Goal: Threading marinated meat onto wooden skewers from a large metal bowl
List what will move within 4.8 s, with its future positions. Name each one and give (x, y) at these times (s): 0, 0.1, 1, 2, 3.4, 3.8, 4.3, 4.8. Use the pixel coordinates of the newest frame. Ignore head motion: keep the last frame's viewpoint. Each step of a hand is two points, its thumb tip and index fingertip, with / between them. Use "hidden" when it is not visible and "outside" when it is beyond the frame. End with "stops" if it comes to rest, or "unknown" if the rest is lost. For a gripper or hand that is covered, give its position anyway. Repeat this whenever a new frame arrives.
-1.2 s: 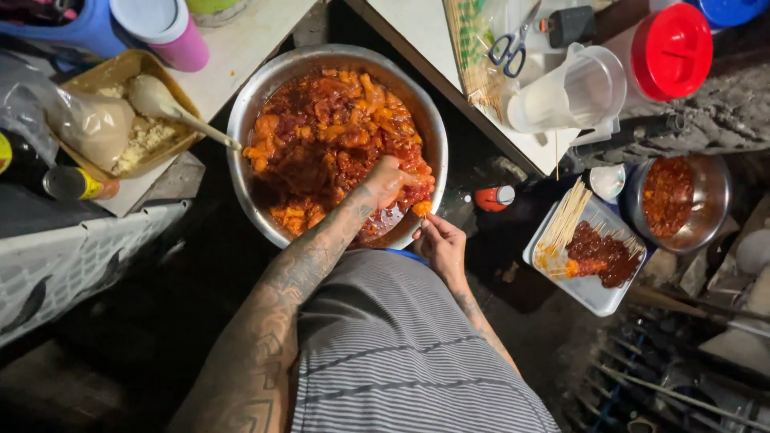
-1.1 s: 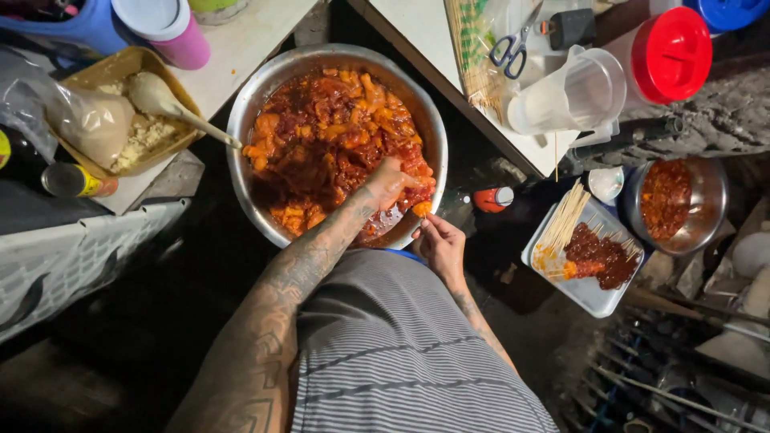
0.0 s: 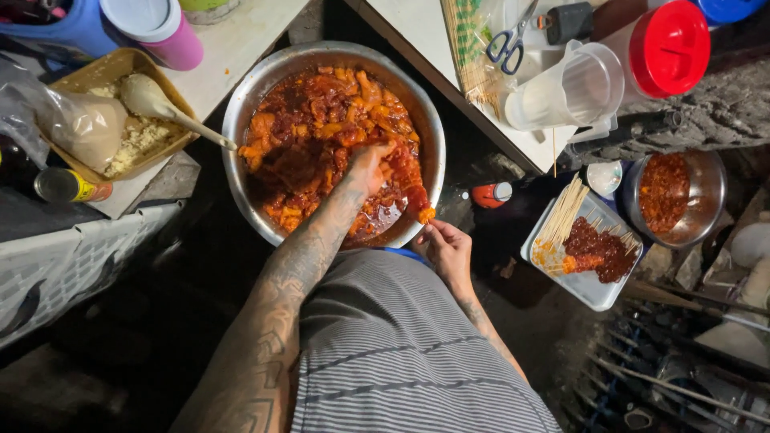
wooden skewer threaded with marinated meat: (416, 198) (416, 199) (412, 196) (406, 193) (385, 185) (372, 185) stops
left hand: (395, 141)/(390, 142) (400, 146)/(391, 142) (392, 139)/(378, 142) (397, 140)/(394, 137) (357, 144)/(353, 141) (356, 149)/(355, 141) (357, 151)/(362, 152) (348, 140)/(353, 146)
right hand: (426, 226)/(424, 221) (422, 226)/(419, 222) (423, 223)/(421, 217) (416, 219)/(413, 215) (398, 214)/(394, 209) (391, 216)/(388, 213) (393, 223)/(389, 223) (390, 220)/(385, 217)

